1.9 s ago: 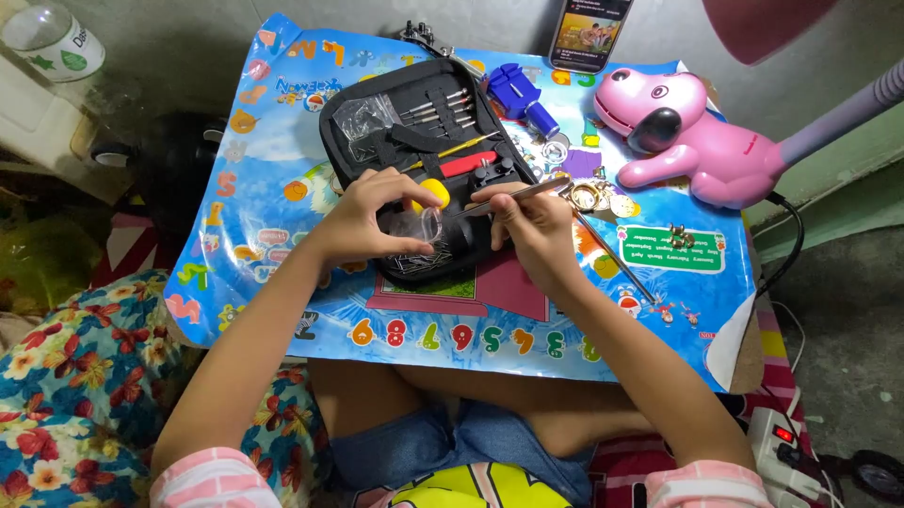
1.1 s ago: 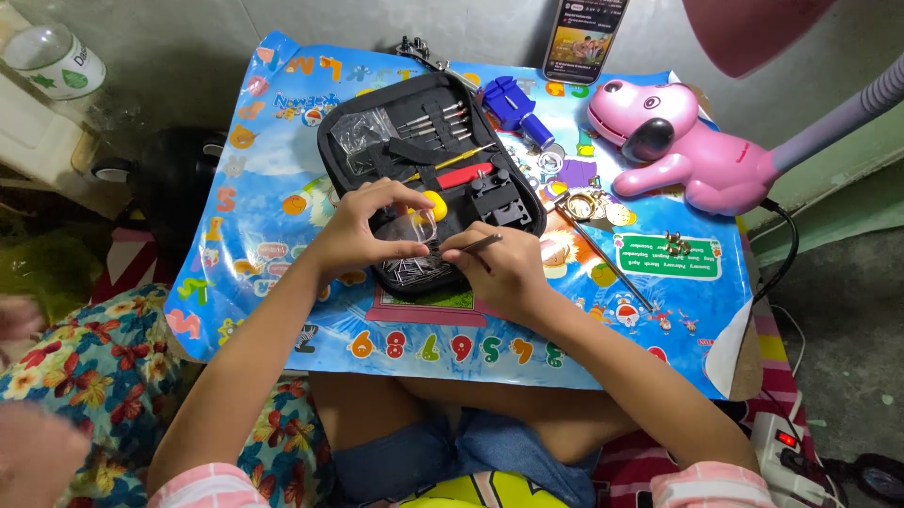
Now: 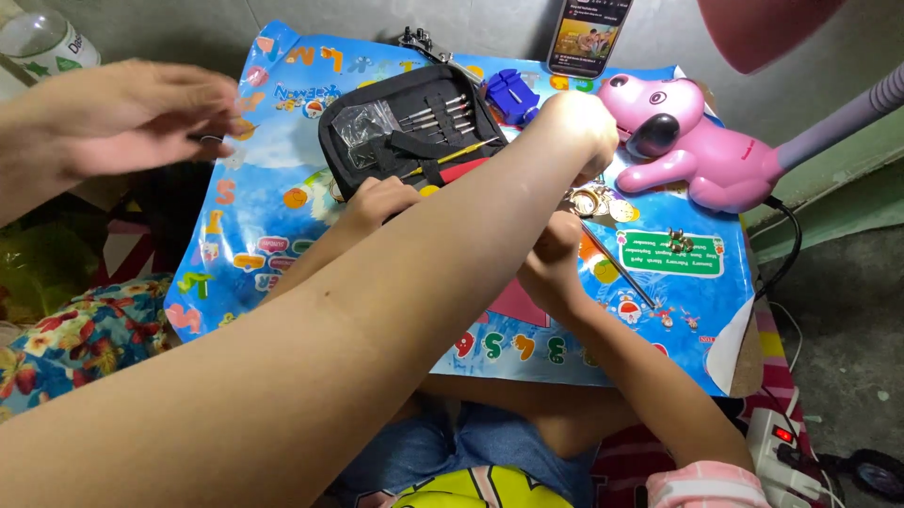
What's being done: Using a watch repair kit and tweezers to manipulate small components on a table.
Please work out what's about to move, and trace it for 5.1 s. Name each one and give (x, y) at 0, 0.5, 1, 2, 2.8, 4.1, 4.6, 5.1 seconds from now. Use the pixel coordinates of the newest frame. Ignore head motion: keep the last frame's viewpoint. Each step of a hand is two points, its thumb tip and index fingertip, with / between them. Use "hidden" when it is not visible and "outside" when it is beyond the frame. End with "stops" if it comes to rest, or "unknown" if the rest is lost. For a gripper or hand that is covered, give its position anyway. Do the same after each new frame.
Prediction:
metal tweezers: hidden hidden (511, 222) (477, 247) (503, 219) (512, 209) (490, 222) (475, 232)
small clear plastic container: (416, 229) (419, 233) (423, 237) (413, 214) (413, 208) (421, 235) (425, 238) (419, 231)
left hand: (568, 178)/(571, 170) (528, 171)/(528, 171) (440, 266)/(445, 218) (432, 244)/(431, 165) (432, 242)/(432, 171) (438, 262)/(438, 215) (445, 263)/(445, 213) (450, 253)/(444, 191)
right hand: (499, 233)/(513, 248) (465, 244)/(467, 246) (493, 210)/(475, 212) (452, 241)/(453, 248) (474, 219)/(467, 199) (490, 202)/(477, 184) (459, 218)/(447, 210) (441, 231)/(433, 216)

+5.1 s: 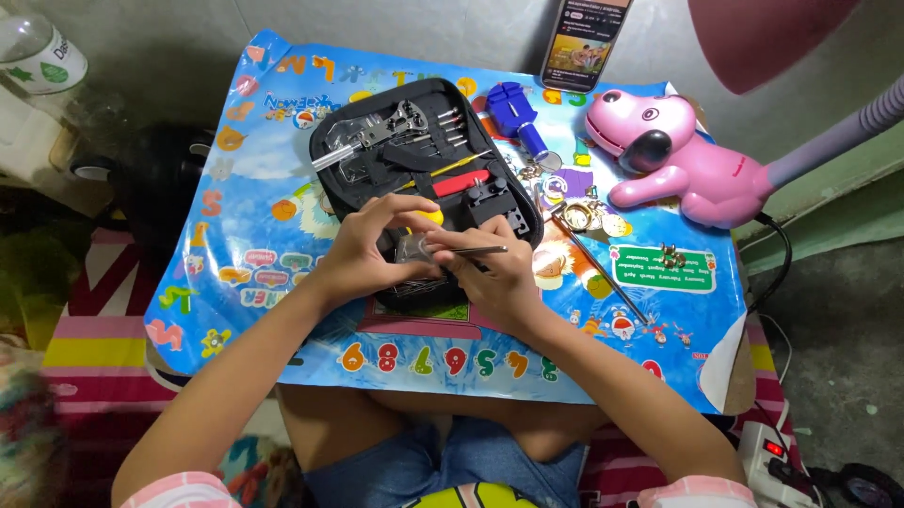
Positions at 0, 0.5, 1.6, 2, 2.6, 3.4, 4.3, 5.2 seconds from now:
metal tweezers: (469, 251) (465, 253) (474, 255) (473, 257) (492, 239) (514, 217) (480, 236) (513, 237)
small clear plastic container: (412, 248) (411, 248) (415, 237) (415, 237) (413, 237) (422, 250) (423, 249) (409, 230)
left hand: (444, 271)/(438, 209) (443, 268)/(439, 209) (432, 259)/(424, 195) (429, 256)/(424, 197) (429, 256)/(424, 199) (440, 267)/(441, 224) (446, 267)/(442, 216) (428, 253)/(423, 204)
right hand: (435, 250)/(427, 235) (432, 254)/(425, 237) (449, 250)/(446, 250) (447, 253)/(445, 253) (476, 233)/(469, 233) (506, 206)/(486, 210) (452, 233)/(447, 230) (486, 238)/(468, 226)

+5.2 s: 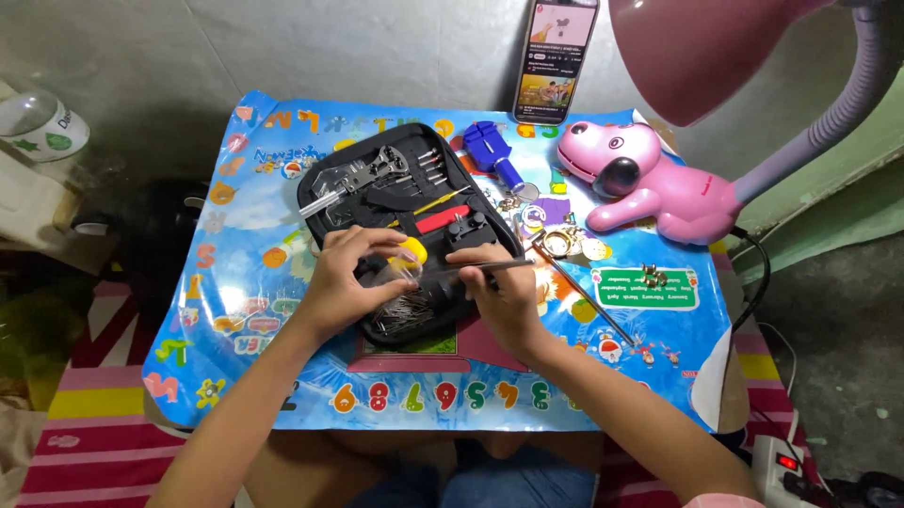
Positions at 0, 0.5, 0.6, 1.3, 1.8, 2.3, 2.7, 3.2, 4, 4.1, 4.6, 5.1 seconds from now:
metal tweezers: (489, 267) (479, 269) (470, 275) (466, 283) (466, 291) (463, 299) (462, 301) (455, 310) (452, 308) (453, 310) (455, 304) (458, 297)
small clear plastic container: (393, 267) (383, 263) (375, 257) (382, 257) (381, 259) (379, 263) (383, 267) (383, 276) stops
left hand: (412, 287)/(404, 241) (395, 272)/(403, 240) (386, 265)/(398, 235) (394, 269)/(406, 228) (404, 282)/(403, 234) (405, 280)/(403, 239) (406, 288)/(404, 246) (405, 299)/(406, 260) stops
right hand: (462, 270)/(446, 259) (469, 265)/(449, 260) (460, 273)/(443, 268) (452, 280)/(437, 275) (443, 286)/(431, 289) (437, 293)/(428, 294) (440, 298)/(427, 292) (426, 305)/(423, 304) (425, 306)/(420, 301) (425, 310)/(421, 304) (429, 305)/(423, 301) (432, 298)/(423, 291)

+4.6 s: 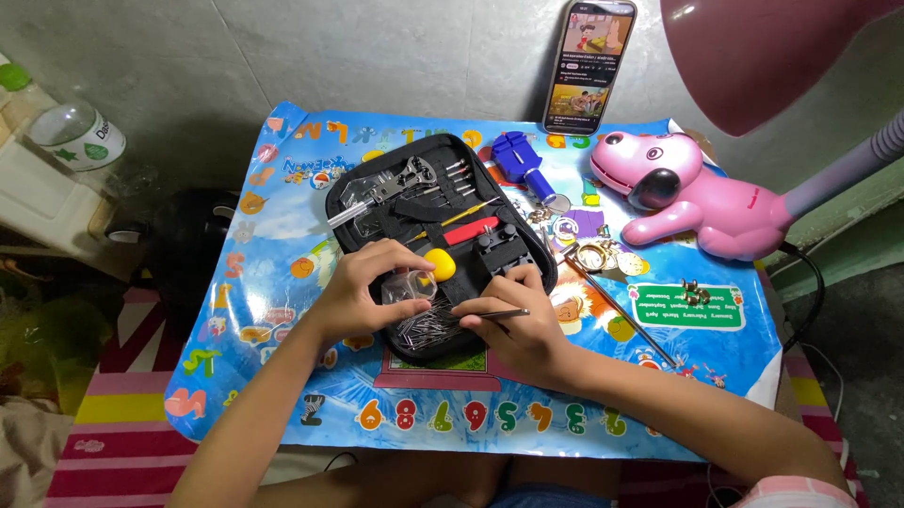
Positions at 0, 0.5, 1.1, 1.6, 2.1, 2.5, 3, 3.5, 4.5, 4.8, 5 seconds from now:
metal tweezers: (487, 316) (491, 309) (498, 296) stops
right hand: (460, 317)/(454, 312) (464, 309)/(454, 302) (488, 292)/(468, 289) (490, 287)/(470, 287) (487, 291)/(468, 294) (489, 286)/(469, 293) stops

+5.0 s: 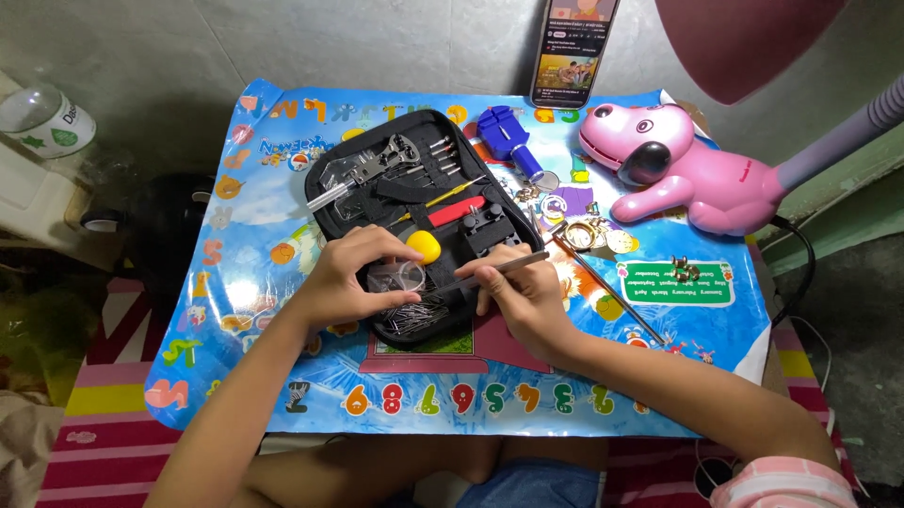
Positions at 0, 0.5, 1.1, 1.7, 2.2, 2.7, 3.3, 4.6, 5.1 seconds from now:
metal tweezers: (487, 274) (486, 278) (471, 286) (468, 290) (473, 296) (494, 274) (498, 254) (465, 286) (456, 293)
left hand: (419, 297)/(419, 260) (421, 295)/(419, 260) (422, 297)/(419, 260) (421, 294)/(419, 259) (420, 293)/(419, 258) (421, 296)/(417, 260) (428, 299)/(427, 263) (438, 307)/(432, 275) (429, 302)/(426, 279)
right hand: (479, 265)/(460, 274) (472, 269)/(459, 276) (451, 281)/(446, 284) (434, 294)/(442, 284) (435, 290)/(441, 289) (451, 271)/(452, 278) (454, 255)/(449, 255) (418, 285)/(423, 287) (410, 296)/(418, 293)

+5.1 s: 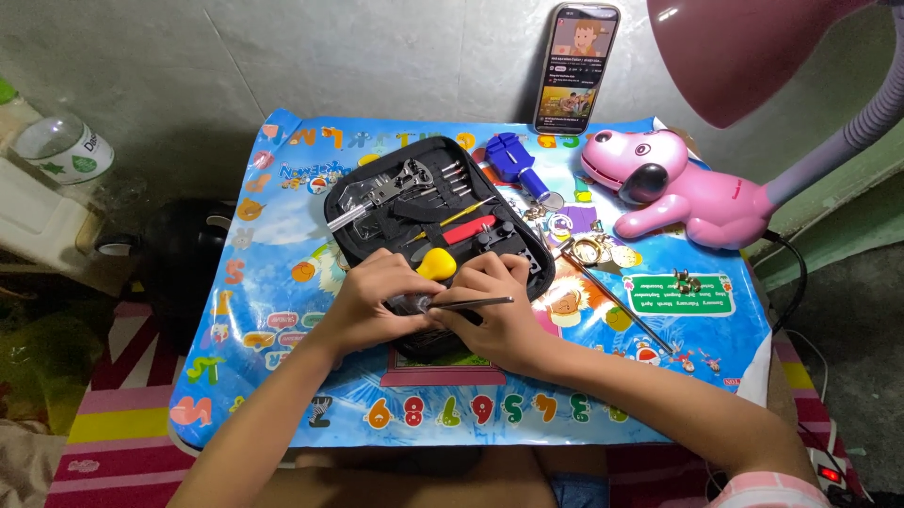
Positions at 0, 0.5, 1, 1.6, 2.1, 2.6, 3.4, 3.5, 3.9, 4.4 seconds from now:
metal tweezers: (469, 303) (466, 301) (462, 301) (467, 305) (492, 294) (468, 314) (475, 313) (477, 311) (486, 297) (486, 295)
small clear plastic container: (408, 303) (406, 300) (407, 302) (406, 304) (400, 285) (389, 264) (392, 271) (396, 278) (400, 283) (413, 296)
left hand: (443, 313)/(440, 291) (439, 311)/(438, 290) (441, 309)/(441, 295) (441, 307)/(440, 297) (424, 288)/(420, 271) (408, 260)/(397, 247) (416, 271)/(409, 255) (418, 276)/(413, 262) (422, 281)/(418, 267) (436, 294)/(430, 277)
right hand: (426, 308)/(433, 305) (434, 302)/(432, 301) (424, 307)/(441, 298) (427, 307)/(441, 302) (466, 288)/(459, 279) (435, 311)/(429, 309) (444, 307)/(436, 307) (447, 303)/(439, 303) (456, 294)/(445, 291) (456, 292)/(442, 295)

